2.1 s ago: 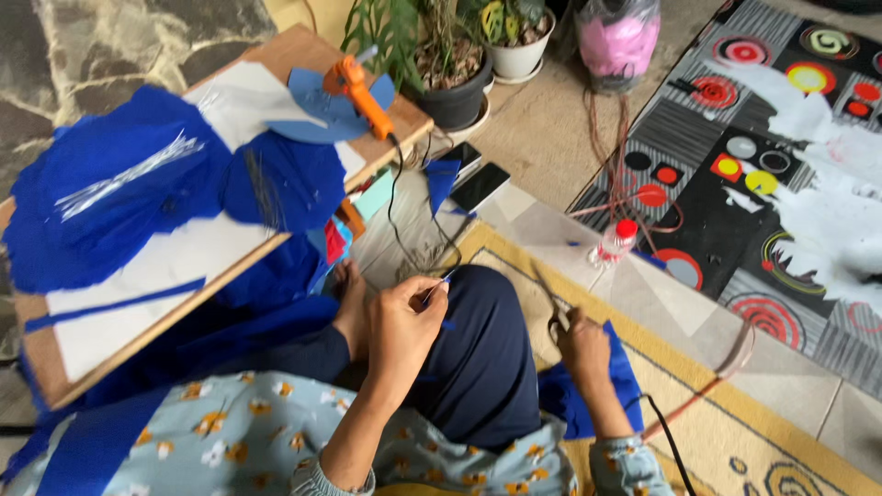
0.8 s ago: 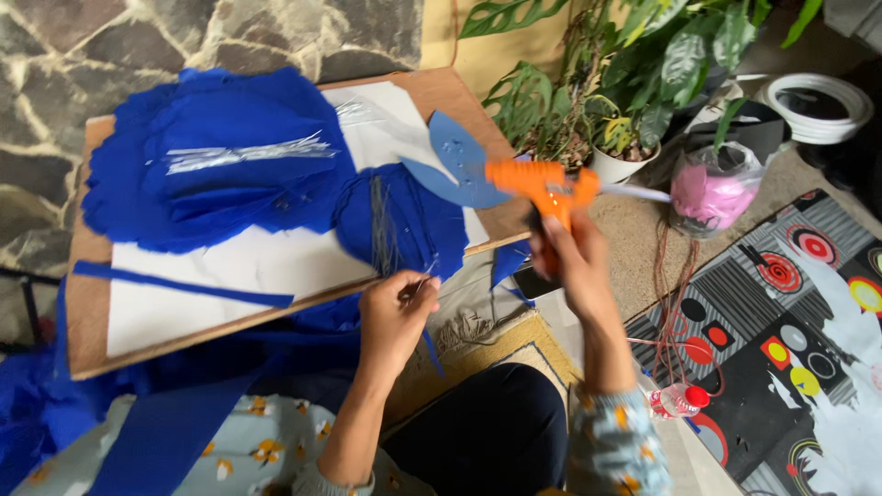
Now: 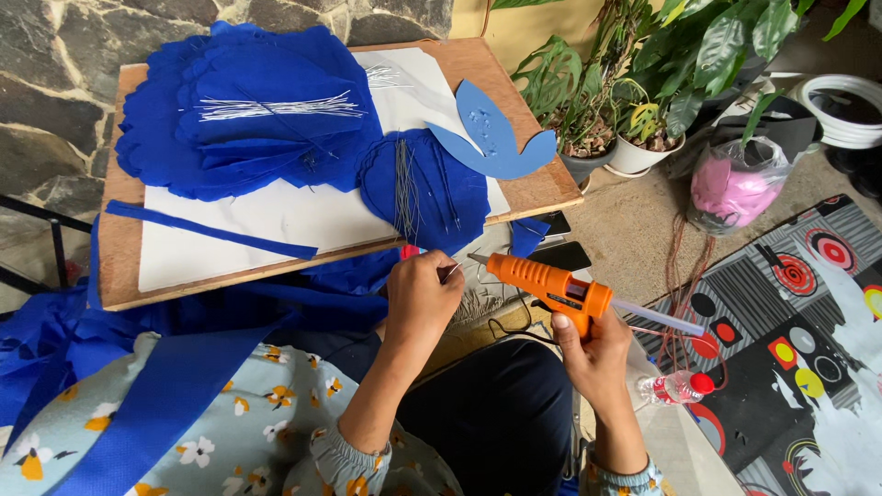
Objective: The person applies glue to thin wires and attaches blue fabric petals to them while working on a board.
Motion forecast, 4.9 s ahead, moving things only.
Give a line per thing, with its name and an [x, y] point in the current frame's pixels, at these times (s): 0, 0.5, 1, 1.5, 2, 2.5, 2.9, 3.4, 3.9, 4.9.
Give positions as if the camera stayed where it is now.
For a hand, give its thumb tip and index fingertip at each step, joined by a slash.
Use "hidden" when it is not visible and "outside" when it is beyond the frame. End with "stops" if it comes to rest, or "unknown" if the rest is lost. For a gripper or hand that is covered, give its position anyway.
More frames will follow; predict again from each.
orange hot glue gun: [558, 289] [564, 303] [564, 303] [562, 301] [560, 301] [581, 240] [554, 305] [694, 155] [527, 131] [534, 134]
thin silver wire: [451, 271] [452, 274] [457, 276] [458, 276] [460, 279] [449, 307] [441, 306] [461, 298] [450, 318] [453, 317]
narrow blue fabric strip: hidden hidden hidden hidden [449, 344] [467, 344] [438, 357] [440, 358] [468, 332] [476, 282]
left hand: [458, 270]/[458, 271] [457, 272]/[458, 273] [461, 279]/[462, 278] [465, 278]/[465, 278] [471, 278]/[469, 283] [488, 286]/[485, 292] [480, 280]/[476, 287] [491, 295]/[484, 305] [488, 285]/[488, 287] [482, 271]/[481, 269]
right hand: [561, 313]/[566, 315] [566, 328]/[575, 328] [564, 328]/[575, 313] [561, 328]/[578, 311] [555, 323]/[573, 309] [590, 264]/[569, 271] [564, 324]/[573, 301] [673, 177]/[670, 182] [522, 153]/[540, 151] [553, 222]/[535, 218]

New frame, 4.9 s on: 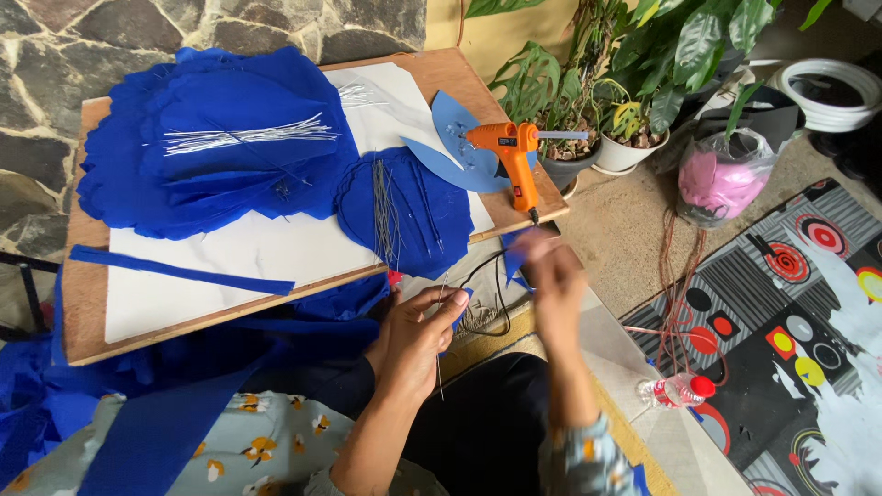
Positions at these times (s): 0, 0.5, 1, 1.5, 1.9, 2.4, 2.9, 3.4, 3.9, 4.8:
thin silver wire: [440, 344] [456, 310] [475, 318] [485, 318] [490, 319] [491, 322] [498, 324] [509, 327] [523, 341] [493, 326]
narrow blue fabric strip: [462, 306] [491, 304] [509, 283] [505, 309] [507, 314] [508, 318] [513, 321] [529, 325] [542, 338] [511, 328]
left hand: [467, 294]/[466, 291] [481, 300]/[471, 290] [486, 324]/[492, 314] [495, 331]/[490, 297] [489, 331]/[492, 306] [490, 335]/[496, 308] [491, 328]/[507, 310] [495, 335]/[492, 310] [509, 346]/[522, 348] [484, 332]/[497, 312]
right hand: [536, 241]/[518, 235] [487, 309]/[483, 312] [506, 291]/[509, 293] [515, 317]/[511, 316] [518, 319]/[512, 318] [518, 326]/[512, 327] [525, 331]/[517, 327] [540, 334]/[530, 321] [538, 325]/[529, 328] [528, 324]/[507, 331]

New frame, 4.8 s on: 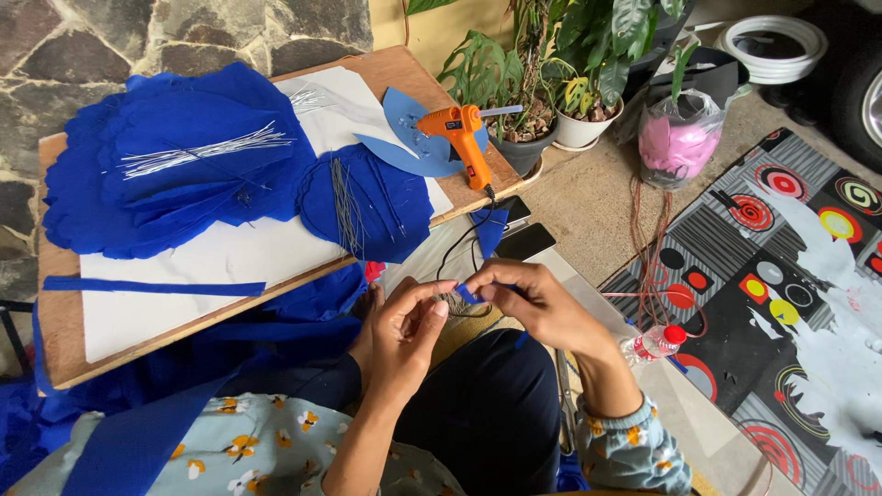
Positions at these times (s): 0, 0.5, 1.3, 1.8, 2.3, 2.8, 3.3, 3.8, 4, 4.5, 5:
thin silver wire: [451, 295] [450, 293] [464, 303] [459, 300] [448, 295] [441, 298] [454, 336] [457, 299] [451, 298] [445, 300] [437, 298]
narrow blue fabric strip: [467, 293] [464, 289] [497, 285] [491, 287] [459, 283] [460, 289] [492, 284] [491, 287] [483, 283] [483, 294] [473, 295]
left hand: [444, 302]/[454, 282] [445, 304]/[448, 283] [462, 321]/[468, 312] [459, 308]/[454, 302] [444, 304]/[442, 305] [427, 302]/[433, 301] [461, 314]/[467, 310] [457, 309]/[452, 306] [444, 301]/[442, 309] [445, 310]/[443, 315] [438, 309]/[436, 320]
right hand: [481, 287]/[464, 297] [460, 293]/[456, 284] [471, 289]/[468, 286] [470, 286]/[470, 286] [458, 289]/[454, 285] [452, 283]/[451, 289] [471, 281]/[468, 286] [467, 276]/[466, 280] [463, 276]/[461, 281] [452, 282]/[456, 288] [444, 281]/[448, 287]

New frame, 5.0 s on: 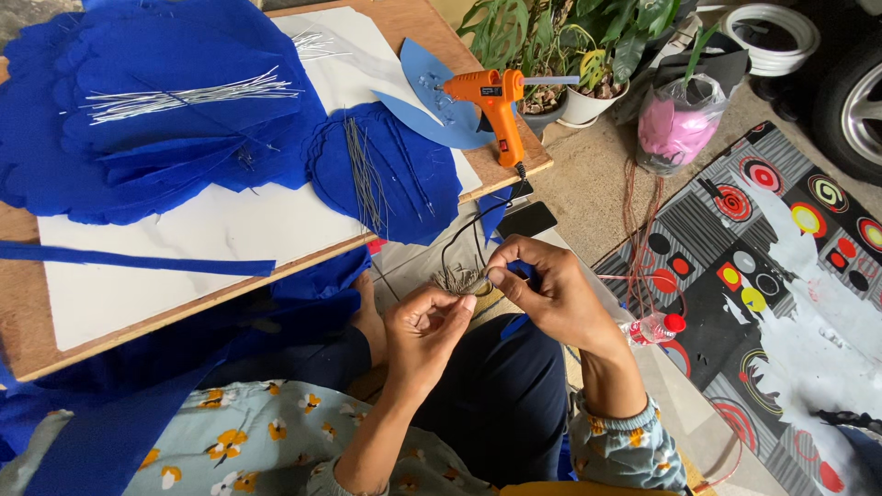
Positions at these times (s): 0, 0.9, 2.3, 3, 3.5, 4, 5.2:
thin silver wire: [474, 288] [480, 299] [451, 300] stops
narrow blue fabric strip: [515, 287] [505, 282] [486, 327] [437, 332] [405, 335] [415, 339] [425, 315]
left hand: [471, 298]/[468, 310] [477, 309]/[472, 302] [458, 301]/[455, 295] [451, 301]/[458, 284] [461, 306]/[465, 292] [463, 308]/[466, 302] [452, 307]/[451, 306]
right hand: [489, 272]/[491, 277] [502, 272]/[492, 283] [460, 302]/[455, 287] [438, 341]/[447, 304] [477, 312]/[465, 289] [483, 295]/[484, 302] [468, 313]/[465, 298]

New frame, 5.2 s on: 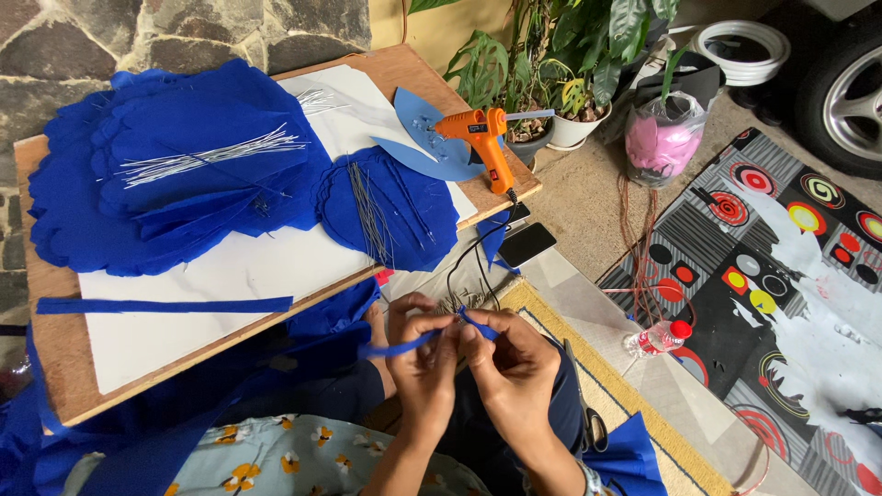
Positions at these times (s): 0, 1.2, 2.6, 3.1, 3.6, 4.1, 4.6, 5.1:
thin silver wire: [459, 318] [519, 420] [510, 365] [524, 403] [542, 445] [532, 437] [493, 386] [476, 377]
narrow blue fabric strip: [430, 335] [490, 415] [472, 379] [489, 379] [499, 399] [504, 393] [499, 387] hidden
left hand: [455, 326]/[454, 325] [494, 396]/[499, 383] [462, 349]/[465, 357] [472, 363]/[478, 369] [505, 383]/[505, 391] [493, 386]/[486, 394] [478, 377]/[477, 382] [473, 371]/[473, 373]
right hand: [469, 329]/[465, 317] [502, 397]/[499, 390] [472, 419]/[469, 412] [576, 380]/[561, 375] [500, 395]/[510, 412] [517, 385]/[523, 396] [500, 391]/[495, 385] [498, 384]/[493, 379]

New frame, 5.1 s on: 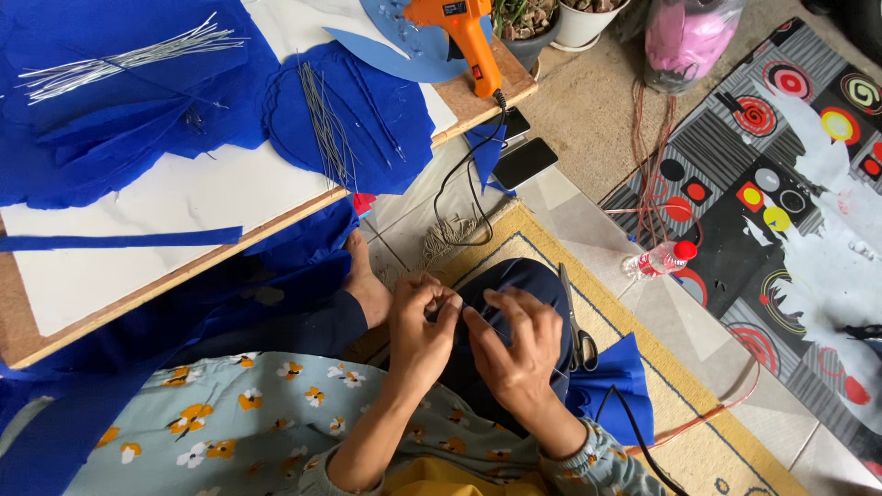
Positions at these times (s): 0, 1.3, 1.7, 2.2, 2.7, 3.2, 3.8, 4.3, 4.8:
thin silver wire: [458, 306] [470, 355] [465, 346] [472, 326] [471, 303] [462, 324] [457, 362] [451, 344] [466, 312]
narrow blue fabric strip: hidden [474, 352] [496, 340] [511, 342] [505, 334] [494, 351] [483, 384] [485, 349] hidden
left hand: [454, 300]/[455, 301] [470, 348]/[463, 348] [463, 343]/[458, 346] [469, 317]/[466, 320] [460, 296]/[462, 299] [463, 320]/[467, 319] [453, 352]/[449, 354] [454, 337]/[447, 341] [462, 303]/[462, 307]
right hand: [476, 315]/[470, 309] [472, 352]/[470, 360] [473, 341]/[469, 352] [482, 332]/[477, 335] [483, 310]/[481, 311] [466, 331]/[463, 339] [462, 363]/[450, 361] [462, 353]/[455, 351] [472, 320]/[474, 315]

